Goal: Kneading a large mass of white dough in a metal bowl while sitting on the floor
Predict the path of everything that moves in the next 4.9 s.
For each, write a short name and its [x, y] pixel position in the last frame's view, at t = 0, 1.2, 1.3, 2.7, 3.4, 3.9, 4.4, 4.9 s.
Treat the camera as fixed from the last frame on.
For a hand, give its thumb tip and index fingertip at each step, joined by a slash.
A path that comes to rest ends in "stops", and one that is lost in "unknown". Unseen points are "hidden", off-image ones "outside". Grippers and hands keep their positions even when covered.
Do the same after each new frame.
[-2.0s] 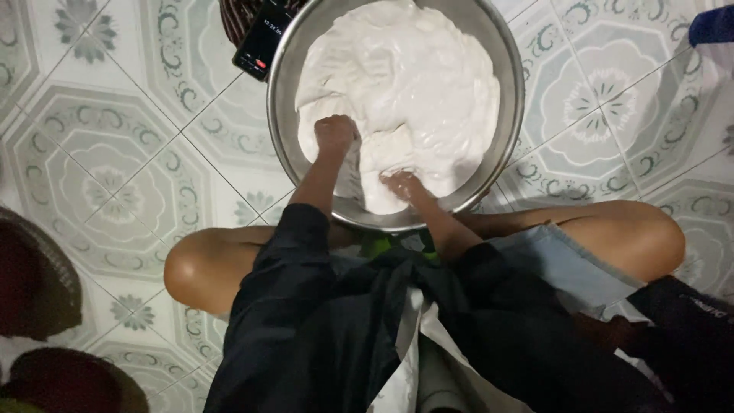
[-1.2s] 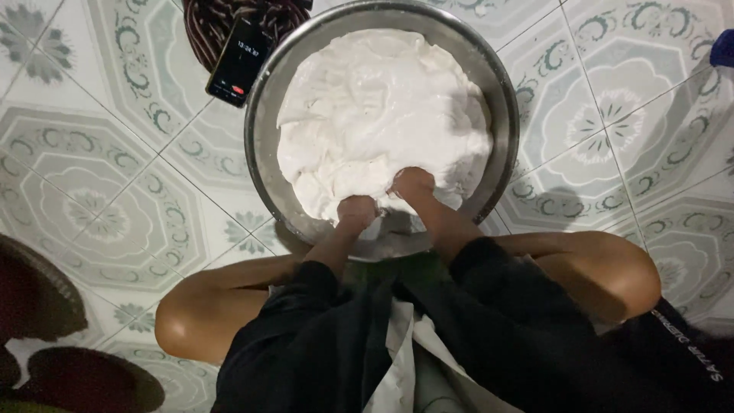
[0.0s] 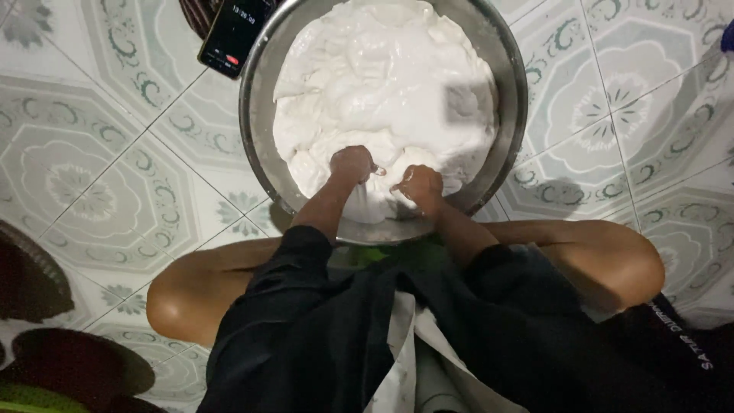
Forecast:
left hand: [365, 176]/[368, 172] [367, 193]/[356, 198] [368, 189]/[357, 194] [341, 136]/[339, 143] [329, 177]/[328, 180] [363, 190]/[361, 195] [370, 184]/[369, 186] [332, 187]/[326, 190]
right hand: [398, 184]/[406, 192] [399, 169]/[411, 173] [399, 166]/[408, 172] [408, 172]/[420, 166] [370, 196]/[373, 189] [379, 166]/[394, 174] [380, 162]/[386, 154] [420, 167]/[442, 170]

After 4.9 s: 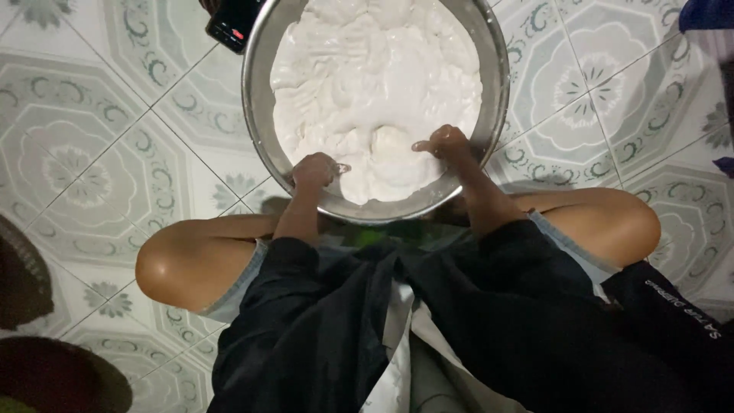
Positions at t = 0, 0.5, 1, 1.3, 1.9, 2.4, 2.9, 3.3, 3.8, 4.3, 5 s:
white dough: [376, 94] [375, 90] [381, 90] [376, 104] [372, 89] [378, 91] [379, 79] [380, 67] [374, 93] [371, 79] [369, 97]
left hand: [332, 168]/[327, 172] [348, 155]/[337, 168] [348, 158]/[342, 165] [381, 187]/[378, 190] [376, 178]/[376, 175] [342, 157]/[340, 162] [346, 140]/[340, 155] [324, 94]/[324, 103] [365, 184]/[361, 187] [385, 166]/[380, 171] [345, 179]/[342, 180]
right hand: [415, 147]/[436, 150] [402, 155]/[418, 150] [402, 142]/[416, 138] [392, 178]/[407, 176] [393, 153]/[398, 160] [397, 158]/[403, 150] [431, 105]/[441, 102] [408, 132]/[420, 133] [401, 168]/[407, 165] [408, 141]/[414, 150] [367, 179]/[376, 179]

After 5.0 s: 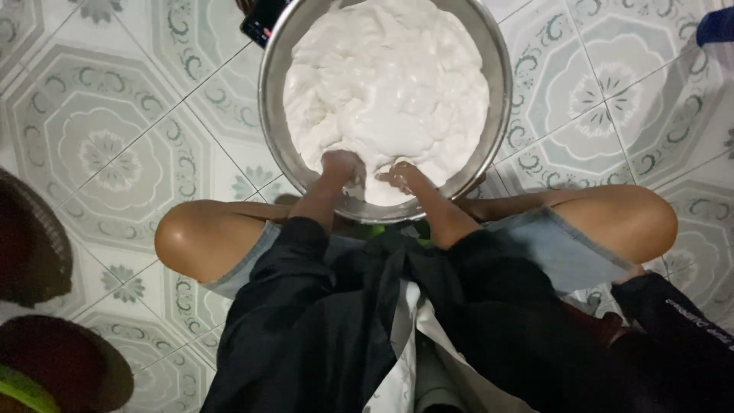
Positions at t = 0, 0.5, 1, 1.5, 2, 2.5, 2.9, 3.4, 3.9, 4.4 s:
white dough: [387, 98] [388, 92] [388, 96] [387, 91] [385, 85] [392, 94] [389, 93] [387, 86] [388, 90] [391, 83]
left hand: [360, 174]/[356, 176] [384, 152]/[382, 159] [384, 146]/[383, 152] [367, 147]/[355, 151] [369, 130]/[359, 144] [372, 137]/[367, 147] [386, 170]/[377, 174] [390, 160]/[381, 166] [383, 146]/[379, 148] [376, 117]/[376, 126]
right hand: [381, 180]/[390, 180] [403, 140]/[411, 152] [402, 132]/[403, 140] [434, 146]/[446, 145] [417, 151]/[432, 143] [428, 124]/[432, 129] [403, 160]/[423, 160] [404, 144]/[408, 153] [403, 147]/[410, 151] [397, 101]/[411, 111]

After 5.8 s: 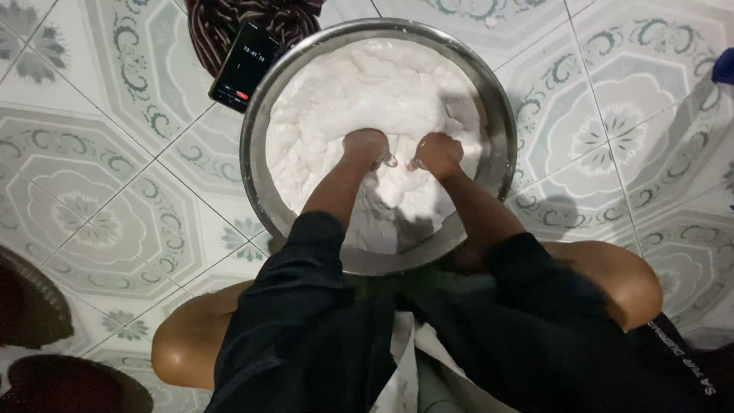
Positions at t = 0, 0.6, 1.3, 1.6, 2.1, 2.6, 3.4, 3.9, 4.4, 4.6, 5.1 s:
white dough: [374, 140] [377, 162] [375, 144] [380, 145] [365, 155] [373, 131] [371, 147] [371, 137] [375, 158] [382, 167] [376, 155]
left hand: [383, 165]/[379, 168] [358, 229]/[351, 230] [388, 237]/[386, 242] [391, 232]/[388, 236] [330, 225]/[331, 228] [337, 216]/[338, 220] [338, 188]/[329, 195] [351, 176]/[340, 193] [345, 194]/[343, 196] [366, 192]/[368, 175] [442, 132]/[462, 109]
right hand: [408, 159]/[422, 160] [411, 173]/[426, 175] [396, 211]/[405, 217] [393, 204]/[402, 210] [363, 219]/[370, 218] [358, 180]/[365, 186] [410, 177]/[433, 188] [409, 153]/[412, 166] [428, 143]/[441, 133] [443, 134]/[481, 115] [431, 157]/[443, 134]

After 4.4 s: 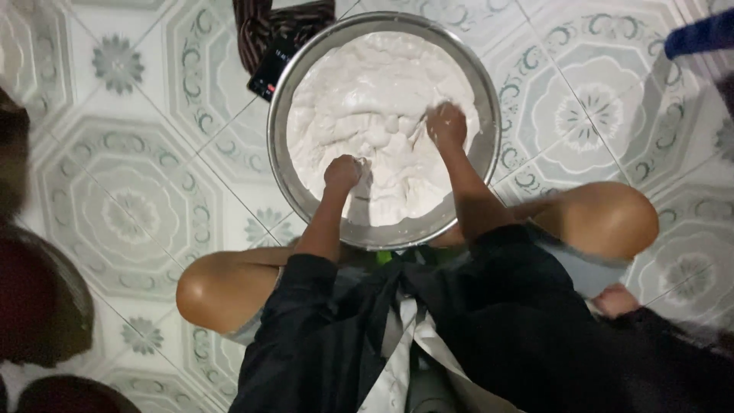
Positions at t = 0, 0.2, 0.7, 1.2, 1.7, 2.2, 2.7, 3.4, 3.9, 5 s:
white dough: [382, 128] [387, 127] [382, 120] [385, 120] [375, 117] [374, 129] [386, 137] [399, 171] [395, 169] [391, 164]
left hand: [356, 162]/[355, 168] [374, 149]/[376, 138] [436, 95]/[450, 75] [445, 78]/[454, 63] [415, 94]/[415, 77] [377, 63]/[367, 62] [380, 128]/[371, 127] [368, 202]/[351, 171] [387, 220]/[386, 222] [348, 201]/[345, 204]
right hand: [426, 111]/[437, 106] [436, 93]/[466, 76] [429, 121]/[438, 104] [421, 108]/[426, 97] [412, 31]/[404, 54] [379, 94]/[377, 84] [336, 74]/[324, 83] [392, 219]/[386, 204] [396, 196]/[407, 192] [413, 180]/[427, 177]

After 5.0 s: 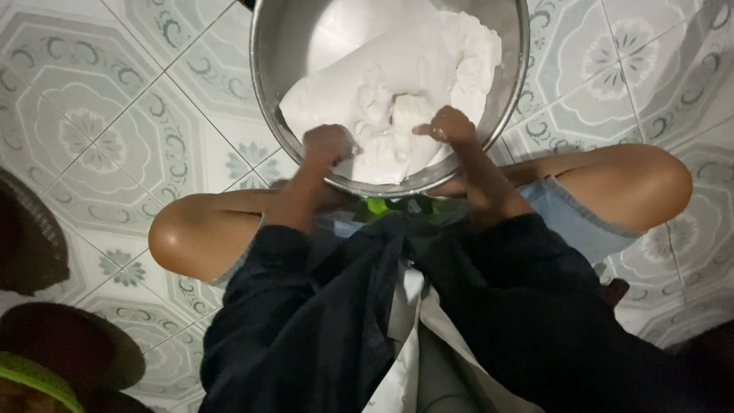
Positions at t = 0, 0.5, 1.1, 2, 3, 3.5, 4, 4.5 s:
white dough: [396, 101] [386, 79] [410, 40] [399, 44] [393, 53] [396, 51] [397, 52] [395, 34]
large metal bowl: [389, 62] [377, 36] [381, 32] [373, 28] stops
left hand: [346, 143]/[343, 146] [351, 127]/[345, 134] [426, 115]/[430, 119] [387, 129]/[378, 141] [386, 145]/[379, 153] [393, 134]/[386, 143] [386, 154]/[378, 161] [390, 138]/[382, 145]
right hand: [418, 121]/[433, 118] [398, 100]/[415, 106] [426, 36]/[434, 36] [422, 57]/[439, 77] [417, 96]/[427, 115] [413, 77]/[423, 85] [397, 126]/[418, 128] [409, 113]/[412, 117]

